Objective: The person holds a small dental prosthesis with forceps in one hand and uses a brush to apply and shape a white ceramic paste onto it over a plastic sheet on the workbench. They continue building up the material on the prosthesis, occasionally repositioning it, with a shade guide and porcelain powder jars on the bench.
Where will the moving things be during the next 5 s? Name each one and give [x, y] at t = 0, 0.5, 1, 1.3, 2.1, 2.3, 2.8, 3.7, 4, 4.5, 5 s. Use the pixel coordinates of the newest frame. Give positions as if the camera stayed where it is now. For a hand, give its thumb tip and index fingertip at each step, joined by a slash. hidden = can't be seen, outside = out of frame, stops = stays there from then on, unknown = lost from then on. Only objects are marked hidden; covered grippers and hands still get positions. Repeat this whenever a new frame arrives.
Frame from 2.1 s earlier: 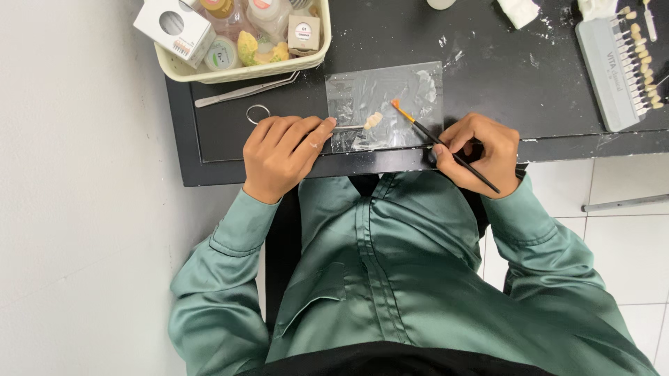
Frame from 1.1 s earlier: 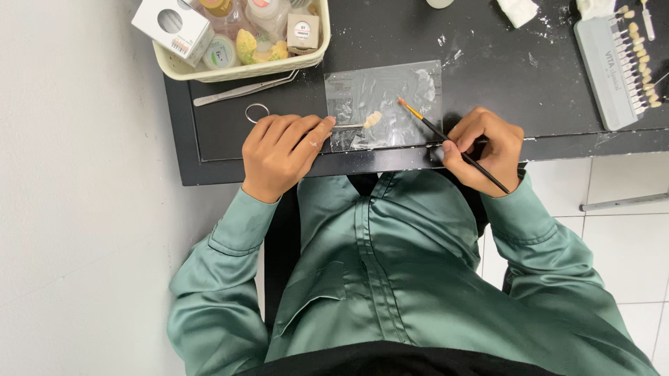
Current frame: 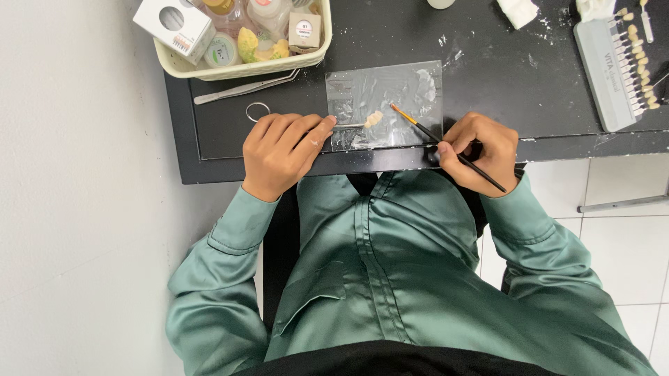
black-handled brush with orange tip: [446, 146] [457, 148] [453, 146] [445, 150] [449, 147] [449, 152] [456, 140] [469, 128] [470, 127] [450, 148] [465, 124]
right hand: [442, 144]/[461, 152] [451, 138]/[467, 152] [449, 137]/[464, 149] [442, 147]/[459, 152] [439, 147]/[456, 151] [439, 150]/[457, 155] [449, 137]/[469, 142] [464, 123]/[484, 129] [464, 121]/[481, 133] [445, 142]/[463, 148] [458, 120]/[475, 129]

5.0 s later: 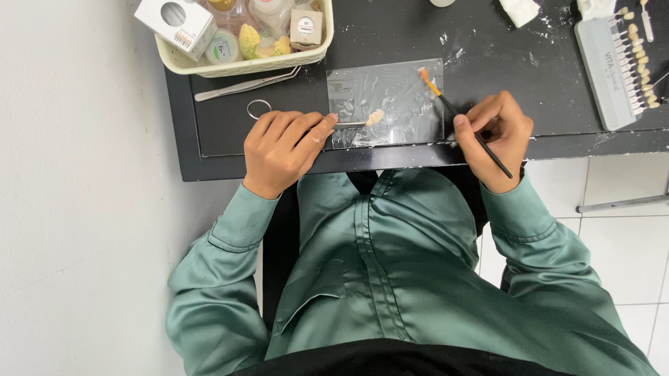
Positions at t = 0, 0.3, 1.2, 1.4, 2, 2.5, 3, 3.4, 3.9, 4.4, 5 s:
black-handled brush with orange tip: [465, 122] [457, 130] [464, 126] [450, 140] [469, 133] [453, 128] [451, 117] [448, 129] [441, 141] [441, 136] [448, 135]
right hand: [458, 118]/[476, 127] [453, 127]/[471, 133] [456, 117]/[474, 123] [446, 132]/[465, 138] [464, 119]/[485, 124] [445, 122]/[469, 124] [447, 122]/[467, 120] [446, 134]/[465, 130] [440, 145]/[455, 143] [443, 142]/[459, 139] [448, 140]/[464, 141]

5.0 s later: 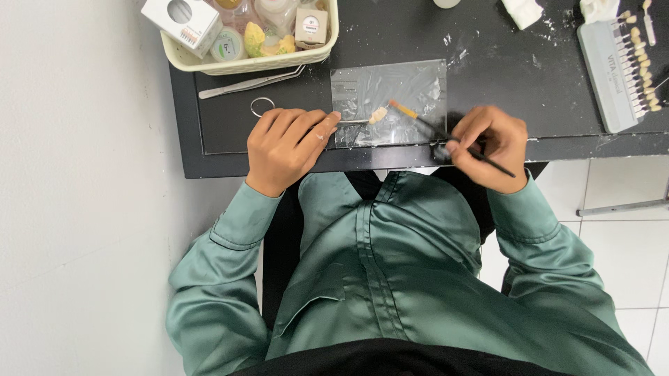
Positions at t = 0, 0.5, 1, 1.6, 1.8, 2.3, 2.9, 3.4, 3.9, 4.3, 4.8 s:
black-handled brush with orange tip: [452, 138] [453, 123] [447, 135] [448, 134] [448, 134] [446, 133] [449, 134] [448, 137] [457, 118] [450, 131] [455, 129]
right hand: [451, 143]/[467, 144] [449, 131]/[466, 131] [445, 142]/[461, 139] [445, 140]/[462, 138] [445, 140]/[462, 137] [445, 139]/[462, 136] [446, 140]/[463, 138] [447, 141]/[463, 138] [455, 125]/[473, 123] [452, 136]/[469, 133] [455, 129]/[474, 128]

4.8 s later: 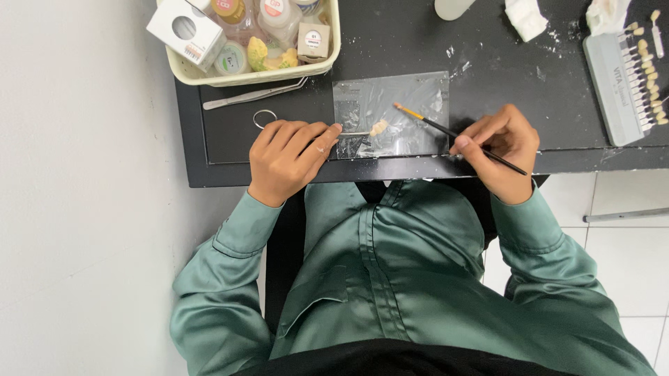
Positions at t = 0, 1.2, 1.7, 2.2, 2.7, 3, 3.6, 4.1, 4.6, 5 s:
black-handled brush with orange tip: [460, 139] [493, 145] [473, 159] [467, 166] [464, 167] [463, 168] [464, 157] [462, 156] [462, 162] [467, 158]
right hand: [460, 139]/[480, 139] [493, 140]/[512, 147] [471, 154]/[491, 163] [466, 164]/[484, 170] [463, 167]/[482, 171] [461, 168]/[481, 172] [461, 155]/[481, 162] [456, 156]/[478, 164] [460, 159]/[482, 166] [464, 155]/[485, 161]

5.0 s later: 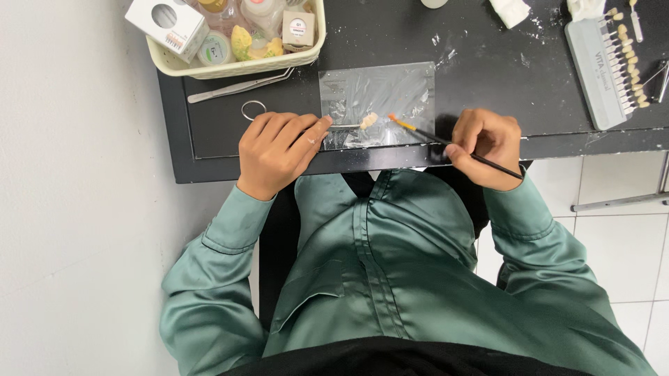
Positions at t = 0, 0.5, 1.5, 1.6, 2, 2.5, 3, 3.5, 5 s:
black-handled brush with orange tip: [455, 146] [454, 142] [456, 144] [457, 141] [456, 141] [455, 137] [462, 133] [471, 128] [470, 125]
right hand: [451, 144]/[472, 149] [450, 139]/[473, 143] [452, 142]/[472, 147] [456, 138]/[476, 143] [451, 141]/[470, 147] [451, 136]/[470, 141] [458, 128]/[477, 138] [469, 122]/[487, 133] [471, 118]/[486, 131]

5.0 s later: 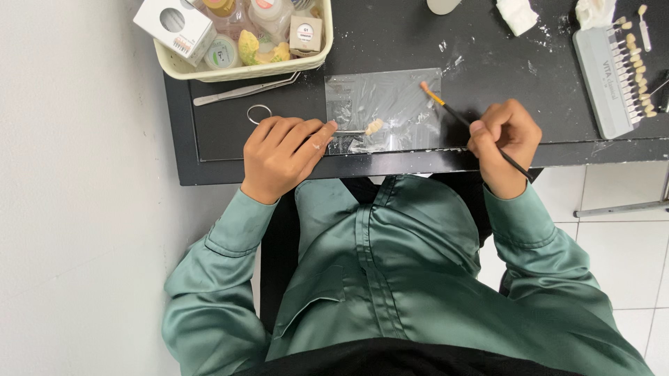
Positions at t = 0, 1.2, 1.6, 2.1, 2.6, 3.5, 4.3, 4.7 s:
black-handled brush with orange tip: [476, 131] [468, 132] [471, 129] [468, 123] [469, 114] [474, 122] [463, 126] [466, 126]
right hand: [477, 123]/[492, 137] [468, 124]/[486, 141] [471, 121]/[489, 135] [470, 116]/[490, 125] [466, 119]/[481, 114] [462, 122]/[480, 120] [457, 126]/[472, 121] [456, 127]/[471, 123]

